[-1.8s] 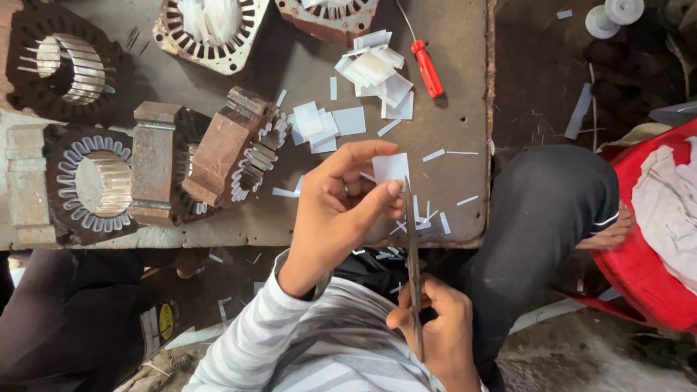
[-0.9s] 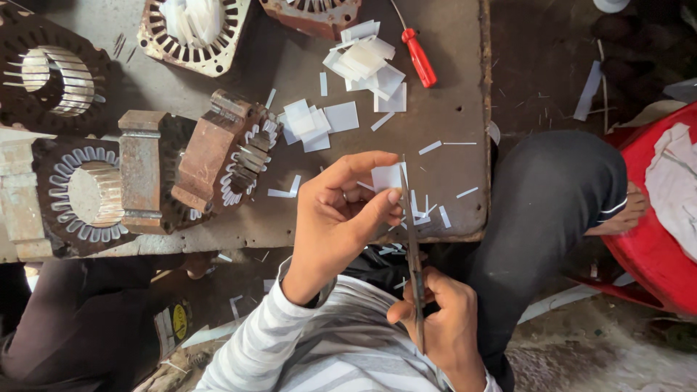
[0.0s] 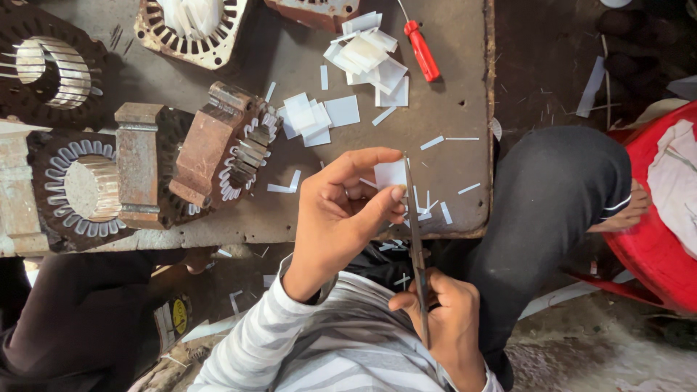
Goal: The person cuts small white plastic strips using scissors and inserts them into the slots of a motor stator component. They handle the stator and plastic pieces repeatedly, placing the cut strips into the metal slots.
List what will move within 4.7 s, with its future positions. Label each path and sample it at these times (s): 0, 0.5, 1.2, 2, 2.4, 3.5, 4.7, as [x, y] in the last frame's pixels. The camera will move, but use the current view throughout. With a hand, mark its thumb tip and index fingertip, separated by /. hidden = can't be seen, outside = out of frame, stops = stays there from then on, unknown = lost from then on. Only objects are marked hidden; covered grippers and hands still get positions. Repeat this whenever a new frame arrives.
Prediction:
large metal scissors: [417, 256] [417, 251] [433, 256] [439, 261] [422, 275] [418, 264] [411, 277]
small white plastic piece: [391, 174] [389, 173] [369, 161] [345, 147] stops
small white plastic piece: [392, 94] [392, 94] [398, 112] [391, 196] [374, 168] [390, 179] [369, 167]
left hand: [398, 193]/[397, 156] [400, 189]/[396, 153] [420, 173]/[406, 127] [387, 195]/[398, 178] [380, 170]/[386, 149] [390, 179]/[397, 157] [373, 168]/[378, 133]
right hand: [385, 297]/[418, 296] [407, 295]/[412, 297] [404, 302]/[422, 301] [410, 315]/[423, 312] [414, 348]/[415, 319] [398, 307]/[414, 319] [411, 349]/[408, 325]

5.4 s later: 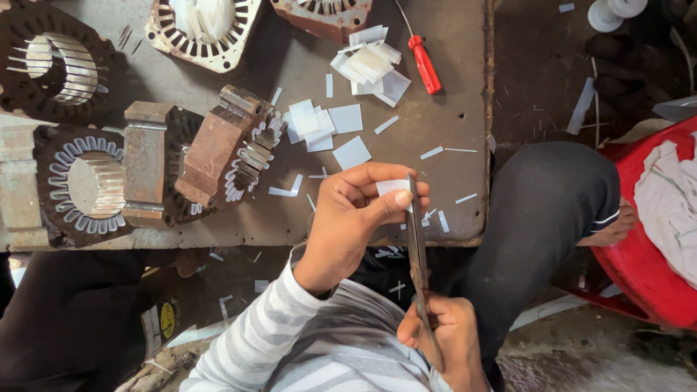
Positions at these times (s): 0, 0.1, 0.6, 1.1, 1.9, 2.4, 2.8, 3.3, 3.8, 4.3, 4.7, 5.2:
large metal scissors: [419, 274] [423, 270] [426, 267] [431, 268] [446, 270] [426, 281] [411, 285] [416, 276] [431, 267] [418, 281] [405, 286] [414, 279]
small white plastic piece: [394, 192] [399, 189] [379, 161] [337, 126] stops
small white plastic piece: [392, 88] [392, 88] [392, 88] [392, 88] [390, 242] [386, 182] [381, 181] [388, 196] [370, 173] [378, 184] [372, 181] [384, 196]
left hand: [404, 197]/[410, 179] [410, 196]/[411, 181] [378, 167]/[373, 136] [369, 138]/[372, 104] [367, 258]/[391, 235] [386, 184]/[395, 163] [386, 184]/[390, 151] [399, 197]/[406, 175] [370, 173]/[370, 148] [383, 186]/[392, 169] [377, 182]/[380, 150] [394, 198]/[400, 177]
right hand: [399, 321]/[409, 332] [400, 315]/[412, 328] [400, 310]/[412, 322] [405, 315]/[415, 323] [430, 333]/[420, 321] [420, 349]/[414, 329] [411, 355]/[408, 333] [396, 323]/[410, 331] [407, 319]/[419, 322] [416, 350]/[410, 330] [408, 352]/[403, 333] [394, 326]/[407, 334]

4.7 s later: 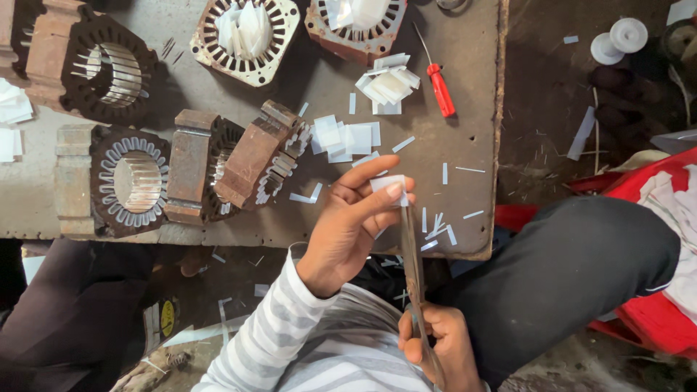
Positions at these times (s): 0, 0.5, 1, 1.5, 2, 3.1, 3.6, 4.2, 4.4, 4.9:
large metal scissors: [414, 292] [421, 287] [501, 209] [479, 96] stops
grey rusty stator core: [203, 166] [203, 166] [203, 166] [203, 166] [203, 166] [203, 166] [197, 166] [270, 304] [319, 238] [333, 219]
small white plastic piece: [389, 189] [399, 205] [383, 194] [410, 222] [424, 235] [420, 241] [419, 241] [417, 249] [419, 246] [419, 244]
left hand: [394, 190]/[397, 162] [409, 207]/[414, 188] [376, 197]/[378, 179] [397, 222]/[398, 214] [410, 237]/[413, 228] [173, 259]/[123, 239] [165, 216]/[197, 208] [193, 358]/[259, 297] [236, 285]/[303, 243] [290, 241]/[319, 229]
right hand: [414, 356]/[407, 340] [400, 333]/[410, 342] [465, 273]/[477, 251] [479, 155]/[496, 142] [438, 227]/[446, 225] [429, 241]/[435, 226] [427, 244]/[433, 229] [425, 251]/[431, 237] [426, 249]/[434, 233] [424, 246]/[431, 231]

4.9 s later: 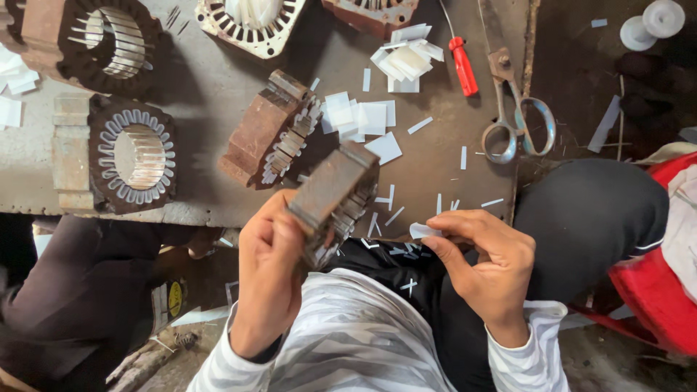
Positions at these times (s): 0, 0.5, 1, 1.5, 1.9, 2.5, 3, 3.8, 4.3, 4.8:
grey rusty stator core: [334, 201] [142, 269] [186, 135] [206, 121] stops
reddish-brown stator core: [270, 131] [270, 131] [270, 131] [270, 131] [276, 112] [284, 138] [336, 169] [314, 189] [314, 188] [319, 181]
small white plastic piece: [423, 231] [422, 231] [419, 229] [421, 228] [426, 230] [424, 233] [403, 232] [337, 202] [333, 200] [340, 206]
left hand: [289, 222]/[320, 212] [48, 309]/[115, 268] [110, 163]/[168, 157] [190, 179]/[161, 158] [298, 132]/[237, 77] [315, 141]/[247, 93] [271, 205]/[247, 161] [239, 224]/[276, 195] [241, 219]/[286, 194] [252, 201]/[293, 204]
right hand: [427, 234]/[436, 218] [425, 235]/[433, 218] [425, 235]/[433, 218] [426, 232]/[434, 215] [428, 236]/[438, 219] [428, 237]/[437, 222] [409, 237]/[417, 225] [348, 202]/[352, 197] [339, 211]/[344, 195] [345, 213]/[353, 196]

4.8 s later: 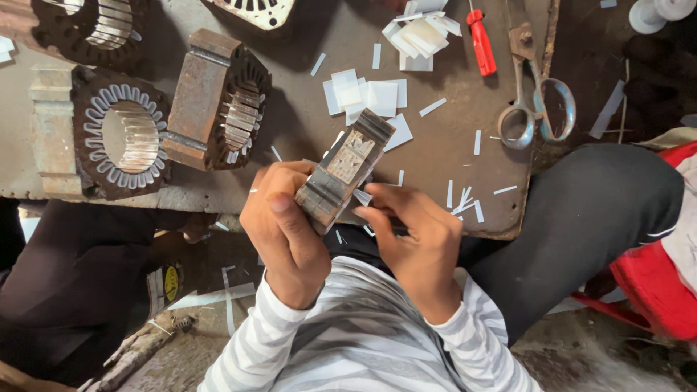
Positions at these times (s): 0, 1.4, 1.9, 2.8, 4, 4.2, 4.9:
reddish-brown stator core: [344, 171] [346, 173] [369, 157] [351, 171] [351, 171] [364, 170] [356, 168]
small white plastic piece: [399, 132] [399, 132] [422, 208] [445, 236] [418, 221] [387, 201] [375, 198]
left hand: [280, 195]/[316, 195] [277, 190]/[312, 191] [367, 140]/[343, 176] [430, 244]/[432, 230] [414, 149]/[412, 111] [383, 152]/[392, 135] [362, 169]/[368, 148]
right hand: [367, 205]/[378, 187] [400, 179]/[393, 144] [413, 219]/[423, 192] [454, 232]/[462, 223] [425, 224]/[432, 210] [397, 206]/[402, 195] [374, 207]/[388, 188]

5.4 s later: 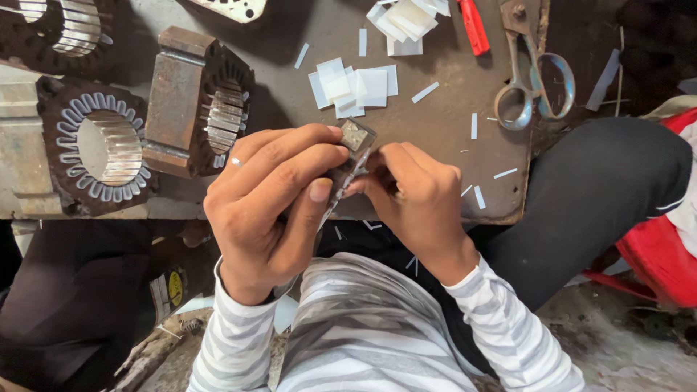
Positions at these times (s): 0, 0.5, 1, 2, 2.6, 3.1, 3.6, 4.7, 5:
reddish-brown stator core: [338, 163] [327, 175] [344, 181] [334, 172] [334, 172] [334, 172] [335, 171] [351, 123] [354, 124]
small white plastic piece: [371, 87] [371, 87] [367, 73] [438, 274] [426, 278] [392, 259] [389, 193] [384, 158] [379, 156]
left hand: [328, 169]/[334, 147] [347, 180]/[341, 142] [373, 175]/[374, 134] [420, 283]/[420, 261] [411, 277]/[417, 276] [376, 263]/[384, 256] [280, 241]/[289, 173] [305, 138]/[333, 143] [302, 136]/[333, 144]
right hand: [346, 176]/[376, 167] [393, 113]/[394, 86] [372, 90]/[359, 58] [457, 264]/[460, 265] [453, 275]/[444, 271] [403, 262]/[403, 244] [403, 193]/[410, 183] [387, 170]/[400, 148] [385, 162]/[400, 141]

